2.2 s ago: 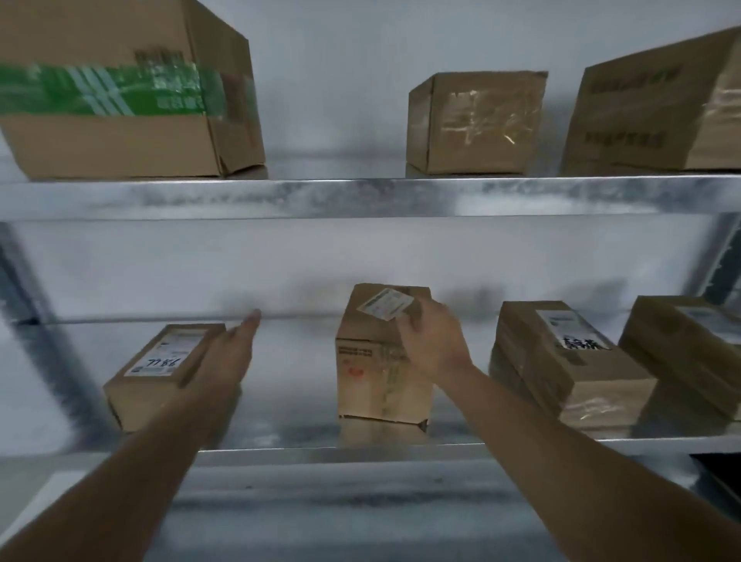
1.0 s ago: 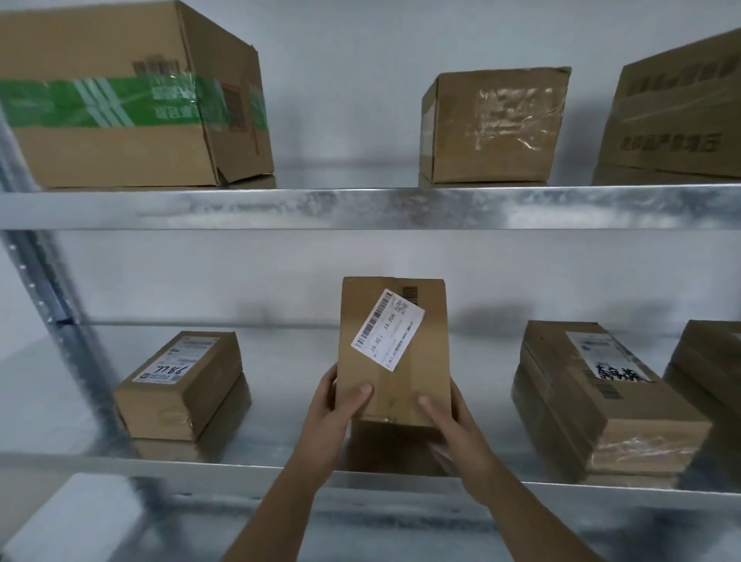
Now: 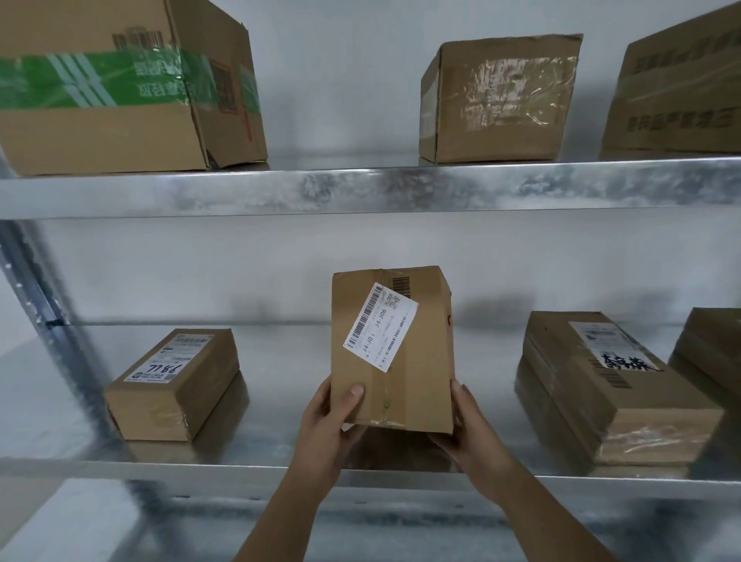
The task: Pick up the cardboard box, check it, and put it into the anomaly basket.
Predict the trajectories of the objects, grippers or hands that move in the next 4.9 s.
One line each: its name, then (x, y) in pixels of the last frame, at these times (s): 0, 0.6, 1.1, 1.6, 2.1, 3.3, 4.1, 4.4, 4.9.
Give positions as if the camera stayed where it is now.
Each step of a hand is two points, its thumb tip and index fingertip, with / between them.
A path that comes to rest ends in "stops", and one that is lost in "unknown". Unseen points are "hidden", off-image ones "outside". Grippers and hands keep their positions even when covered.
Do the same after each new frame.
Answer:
cardboard box with red print, a hole and a tilted white label: (393, 349) (396, 355) (387, 356) (387, 355) (394, 359) (381, 368) (382, 364) (378, 359) (437, 428)
left hand: (363, 390)/(356, 370) (338, 375)/(359, 370) (349, 380)/(357, 371) (348, 381)/(358, 375) (347, 371)/(356, 368) (341, 366)/(341, 346) (352, 334)/(366, 336) (355, 329)/(361, 338) (336, 292)/(372, 339)
right hand: (449, 383)/(441, 377) (464, 394)/(438, 394) (449, 396)/(429, 386) (449, 397)/(430, 387) (446, 394)/(433, 391) (428, 369)/(396, 388) (413, 332)/(402, 335) (414, 329)/(403, 332) (535, 311)/(486, 351)

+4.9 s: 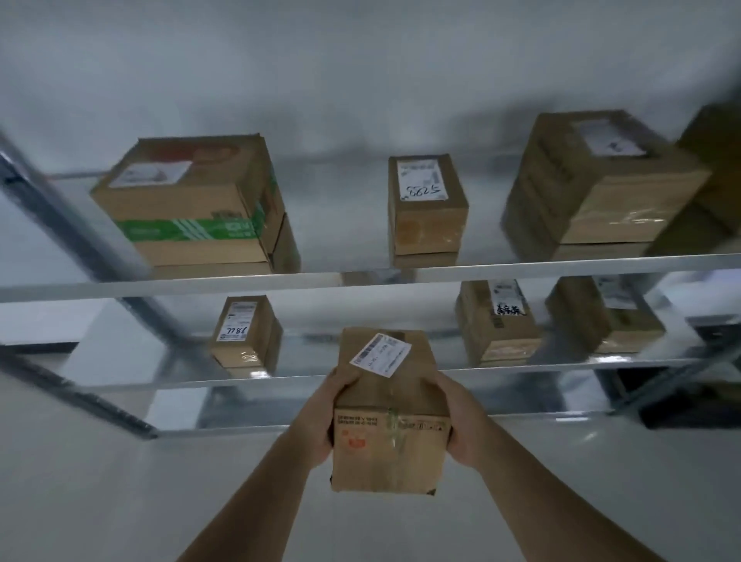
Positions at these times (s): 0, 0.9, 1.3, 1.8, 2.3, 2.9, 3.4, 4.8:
cardboard box with red print, a hole and a tilted white label: (389, 408) outside outside outside outside outside outside outside
left hand: (359, 372)/(370, 372) outside outside outside outside outside outside outside
right hand: (419, 373)/(406, 380) outside outside outside outside outside outside outside

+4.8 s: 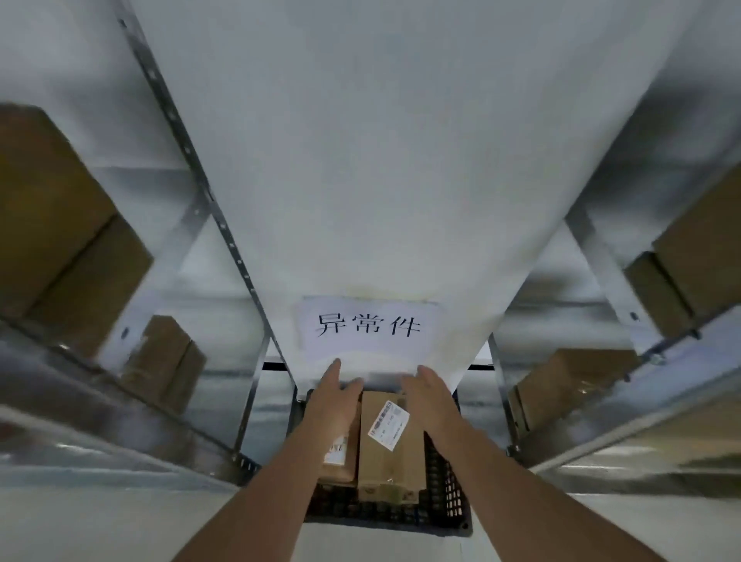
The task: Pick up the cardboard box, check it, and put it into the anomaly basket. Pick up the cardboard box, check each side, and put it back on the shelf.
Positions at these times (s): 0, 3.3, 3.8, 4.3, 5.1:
left hand: (357, 373)/(336, 354) outside outside outside outside
right hand: (403, 374)/(408, 370) outside outside outside outside

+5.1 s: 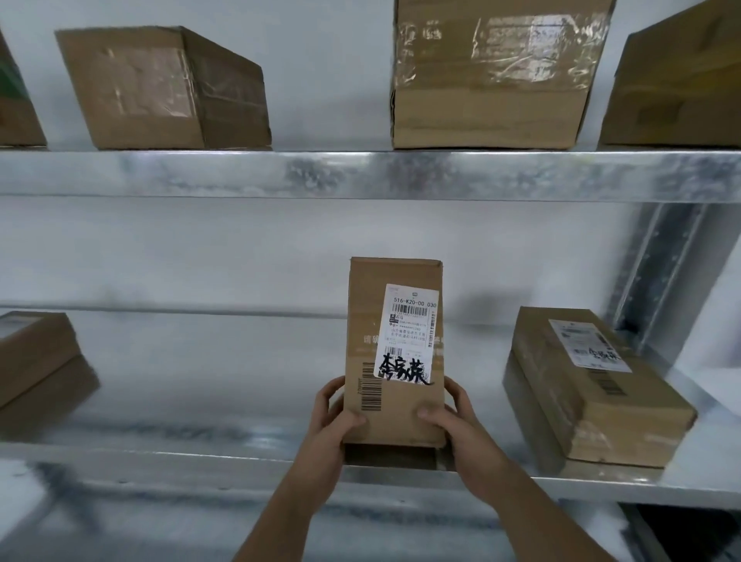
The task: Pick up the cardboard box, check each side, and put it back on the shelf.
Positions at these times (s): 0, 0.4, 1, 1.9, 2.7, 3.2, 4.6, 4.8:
narrow taped cardboard box with a black-scribbled label: (395, 351) (395, 351) (389, 338) (392, 338) (387, 336) (396, 331) (400, 334) (404, 336)
left hand: (369, 417)/(355, 381) (358, 411)/(357, 377) (340, 393)/(332, 382) (378, 413)/(365, 382) (384, 411)/(371, 392) (346, 397)/(345, 377) (357, 400)/(359, 379) (358, 400)/(352, 380)
right hand: (414, 414)/(426, 378) (413, 409)/(427, 375) (430, 399)/(416, 384) (422, 401)/(412, 381) (411, 395)/(422, 377) (423, 394)/(429, 374) (431, 394)/(426, 379) (434, 396)/(431, 374)

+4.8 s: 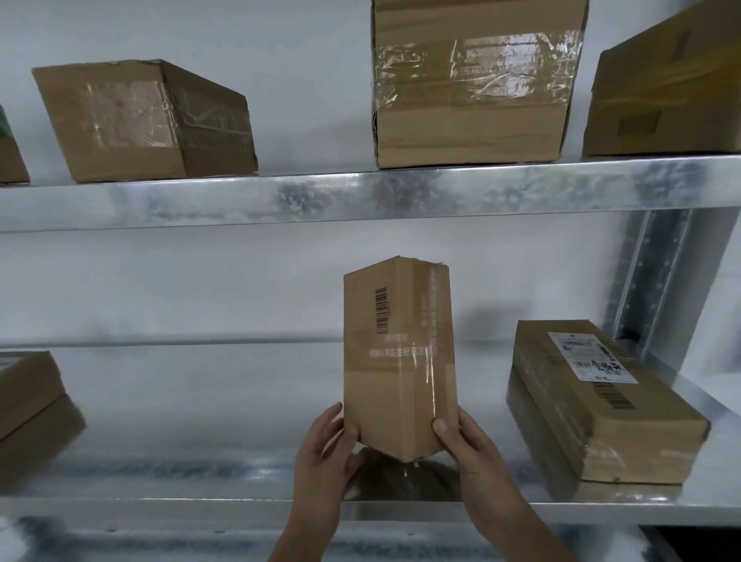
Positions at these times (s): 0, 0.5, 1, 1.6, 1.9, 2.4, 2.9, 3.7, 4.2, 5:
narrow taped cardboard box with a black-scribbled label: (401, 358) (400, 358) (398, 359) (393, 375) (390, 390) (390, 328) (387, 362) (381, 380) (390, 375) (402, 386)
left hand: (356, 428)/(349, 407) (385, 427)/(362, 398) (381, 433)/(370, 405) (362, 454)/(357, 401) (321, 360)/(351, 374) (334, 311)/(376, 324) (334, 350)/(379, 356) (340, 370)/(367, 367) (331, 352)/(356, 345) (340, 324)/(382, 378)
right hand: (435, 420)/(431, 397) (427, 431)/(420, 411) (427, 430)/(420, 409) (448, 392)/(421, 394) (442, 342)/(419, 361) (431, 311)/(403, 310) (428, 344)/(398, 345) (427, 367)/(411, 373) (422, 349)/(411, 340) (437, 326)/(395, 358)

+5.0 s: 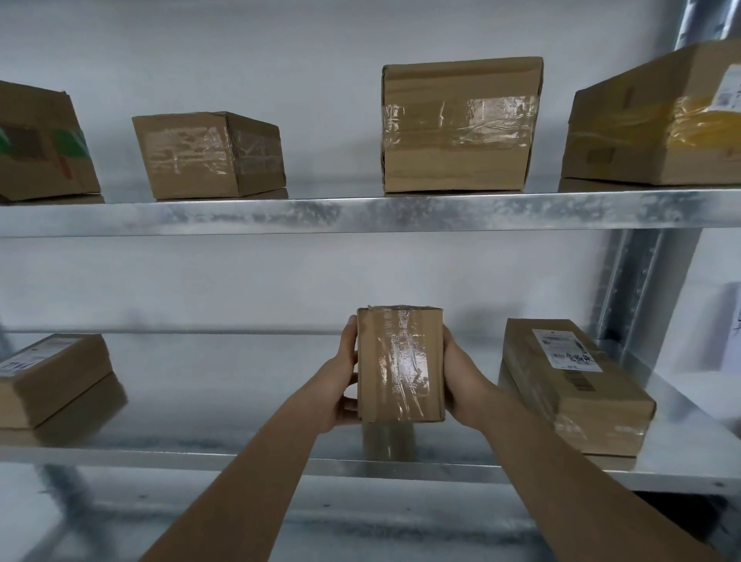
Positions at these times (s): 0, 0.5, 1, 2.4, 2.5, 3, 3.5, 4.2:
narrow taped cardboard box with a black-scribbled label: (401, 364) (397, 366) (389, 359) (384, 392) (385, 393) (384, 391) (397, 381) (392, 391)
left hand: (352, 312)/(385, 358) (351, 315)/(384, 362) (371, 328)/(349, 348) (384, 373)/(370, 388) (384, 373)/(370, 388) (382, 369)/(371, 385) (368, 356)/(373, 359) (395, 359)/(390, 377)
right hand: (430, 317)/(395, 343) (427, 318)/(393, 345) (429, 338)/(408, 353) (388, 373)/(401, 390) (388, 374)/(400, 388) (389, 372)/(397, 390) (415, 347)/(422, 368) (395, 356)/(396, 373)

